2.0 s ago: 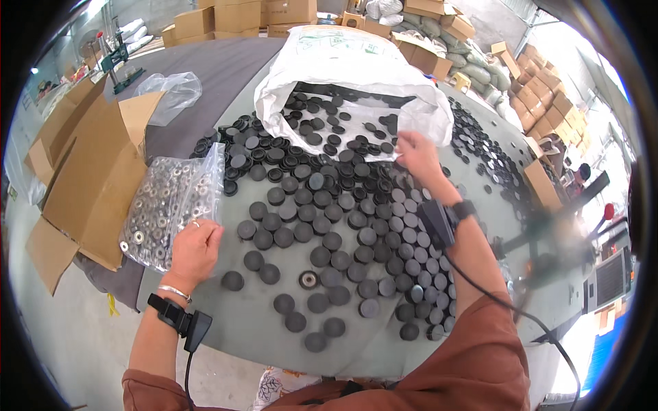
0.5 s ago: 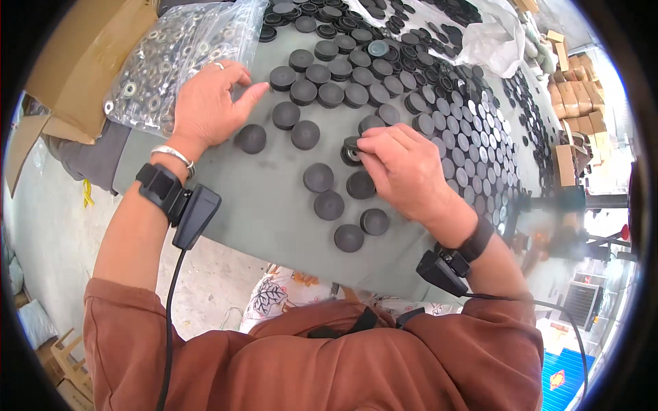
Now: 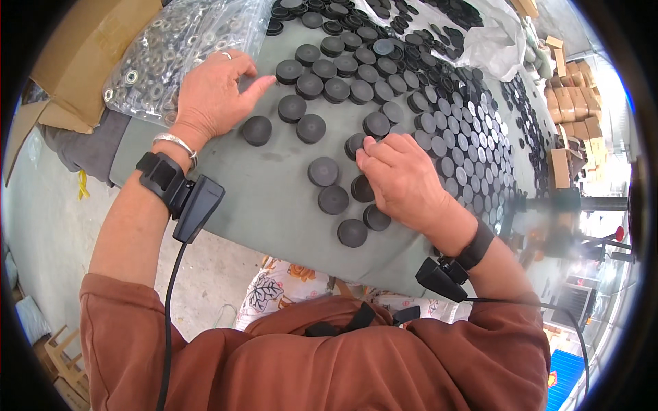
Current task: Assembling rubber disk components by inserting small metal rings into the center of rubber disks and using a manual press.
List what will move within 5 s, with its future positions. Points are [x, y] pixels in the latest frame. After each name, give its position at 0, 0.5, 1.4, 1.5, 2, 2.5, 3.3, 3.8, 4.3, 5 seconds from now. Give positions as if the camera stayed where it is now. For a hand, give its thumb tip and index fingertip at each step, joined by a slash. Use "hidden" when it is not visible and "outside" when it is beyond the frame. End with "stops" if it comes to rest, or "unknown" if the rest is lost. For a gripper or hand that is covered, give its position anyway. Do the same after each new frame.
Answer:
thin black rubber cap: hidden hidden hidden hidden hidden hidden hidden [431, 81] [437, 81] [415, 72]
left hand: [265, 79]/[245, 78] [260, 70]/[250, 71] [367, 160]/[360, 93] [367, 91]/[364, 56] [358, 31]/[366, 24] [425, 85]/[437, 82] [437, 65]/[449, 80] [419, 77]/[441, 86] [425, 92]/[437, 87] [399, 66]/[403, 64]
right hand: [375, 174]/[361, 156] [368, 169]/[352, 147] [424, 263]/[435, 248] [432, 257]/[444, 244] [433, 263]/[441, 250] [430, 265]/[437, 252] unknown

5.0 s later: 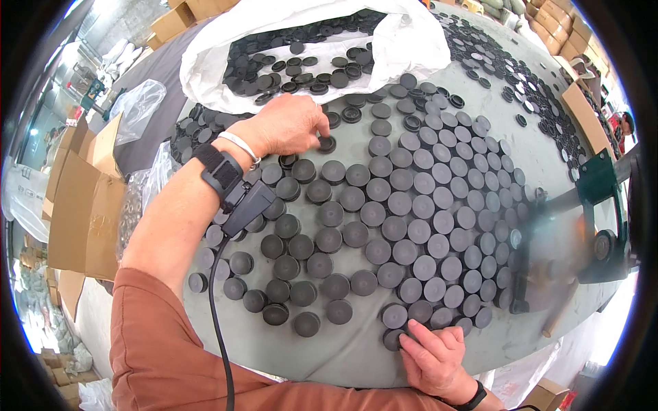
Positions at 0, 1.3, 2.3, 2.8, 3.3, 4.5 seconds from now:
left hand: [312, 145]/[317, 137] [211, 278]/[202, 267] [244, 293]/[232, 277] [298, 314]/[292, 295] [304, 317]/[298, 308] [299, 311]/[303, 303]
right hand: [408, 353]/[403, 342] [421, 329]/[415, 322] [413, 332]/[409, 324] [399, 341]/[398, 335] [404, 339]/[404, 330] [407, 337]/[404, 330]

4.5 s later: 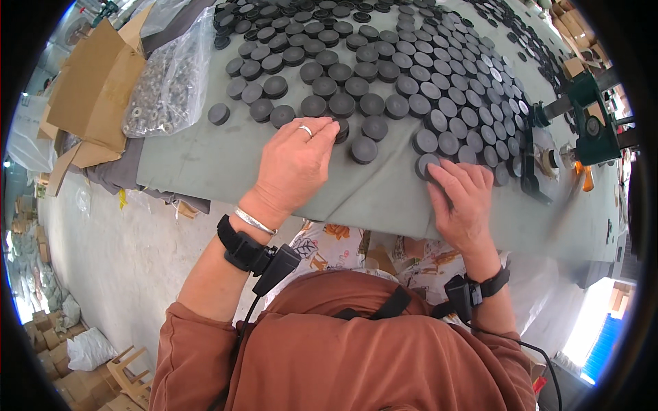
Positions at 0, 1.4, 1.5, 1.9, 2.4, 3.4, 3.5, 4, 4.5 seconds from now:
orange-headed mallet: [572, 197] [572, 197] [572, 197] [572, 197] [578, 193] [598, 200] stops
left hand: [328, 140]/[336, 124] [349, 159]/[357, 129] [377, 224]/[395, 192] [362, 244]/[394, 223] [361, 247]/[401, 223] [491, 189]/[508, 153] [490, 184]/[505, 153] [489, 187]/[505, 161] [471, 177]/[492, 156]
right hand: [433, 188]/[434, 167] [532, 230]/[542, 224] [531, 236]/[541, 230] [513, 238]/[527, 225] [547, 218]/[569, 214] [561, 198]/[568, 188] [557, 191]/[564, 179] [565, 189]/[574, 179] [502, 196]/[515, 173]

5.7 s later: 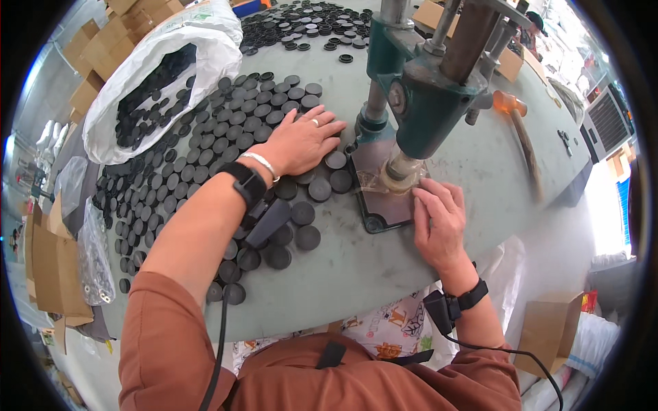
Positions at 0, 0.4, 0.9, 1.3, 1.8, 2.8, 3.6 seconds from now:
green manual lever press: [422, 98] [422, 98] [414, 93] [402, 89] [402, 89] [403, 99] [417, 101]
black rubber disk: hidden hidden hidden [386, 167] [417, 167] [475, 168] [475, 168]
black rubber disk: hidden hidden hidden hidden [330, 181] [378, 180] [387, 172]
left hand: [332, 143]/[339, 125] [343, 202]/[357, 178] [339, 190]/[342, 168] [327, 182]/[327, 162] [337, 193]/[330, 166] [392, 188]/[377, 149] [398, 178]/[372, 138]
right hand: [418, 201]/[417, 191] [421, 197]/[422, 187] [425, 188]/[428, 173] [401, 185]/[423, 158] [404, 176]/[420, 156] unknown

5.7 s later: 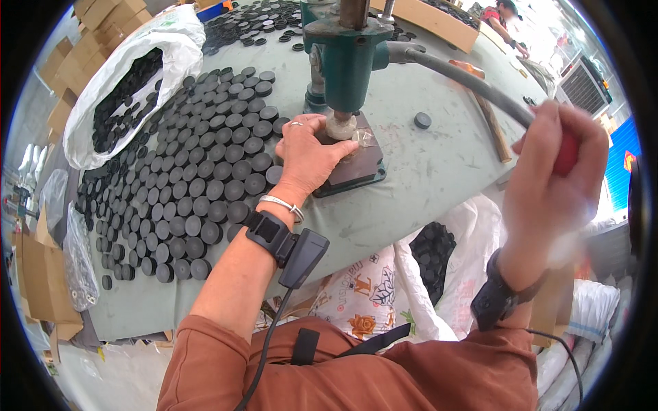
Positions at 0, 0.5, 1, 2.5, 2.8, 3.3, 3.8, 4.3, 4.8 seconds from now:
black rubber disk: [331, 137] [386, 138] stops
black rubber disk: hidden hidden [278, 172] [382, 191] stops
black rubber disk: hidden hidden [270, 149] [270, 149] [275, 147] [314, 148] [341, 136] [336, 140] [342, 136]
left hand: [344, 143]/[331, 128] [314, 157]/[297, 130] [279, 187]/[273, 166] [272, 186]/[261, 165] [283, 156]/[271, 143] [321, 159]/[302, 126] [351, 143]/[315, 107] [347, 148]/[309, 106] [275, 198]/[263, 181]
right hand: [545, 100]/[550, 99] [471, 197]/[494, 199] [538, 24]/[537, 20] [467, 193]/[491, 198] [491, 178]/[515, 181] unknown

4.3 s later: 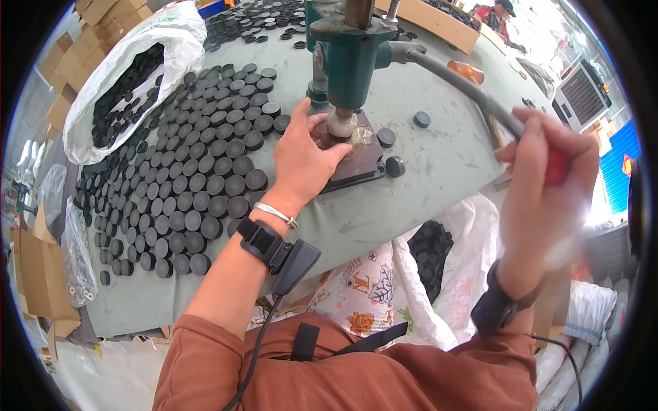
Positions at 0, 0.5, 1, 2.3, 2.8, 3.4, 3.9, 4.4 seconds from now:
black rubber disk: [256, 180] [260, 183] [255, 180] [333, 135] [377, 133] stops
black rubber disk: hidden hidden hidden hidden [260, 139] [313, 134] [338, 135] [336, 135]
left hand: [348, 146]/[311, 104] [276, 194]/[264, 177] [271, 224]/[270, 198] [346, 143]/[314, 104] [271, 144]/[259, 126] [315, 146]/[315, 119] [344, 142]/[327, 109] [346, 143]/[311, 99]
right hand: [533, 121]/[539, 119] [469, 185]/[478, 177] [537, 34]/[543, 42] [539, 94]/[541, 97] [474, 186]/[493, 187] outside unknown

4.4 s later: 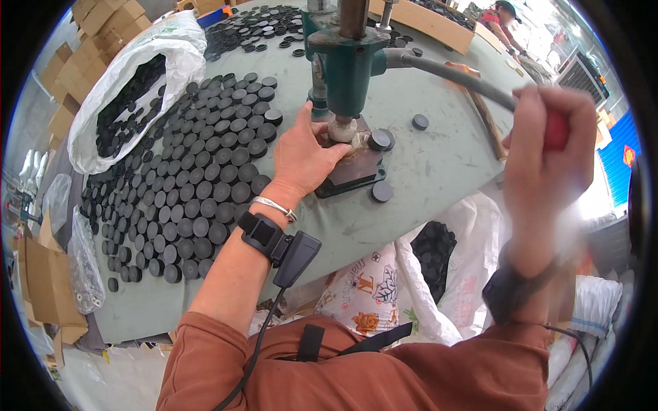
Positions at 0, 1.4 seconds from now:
black rubber disk: [335, 141] [349, 140]
left hand: [346, 149]/[310, 106] [335, 153]/[322, 122]
right hand: [528, 89]/[532, 89] outside

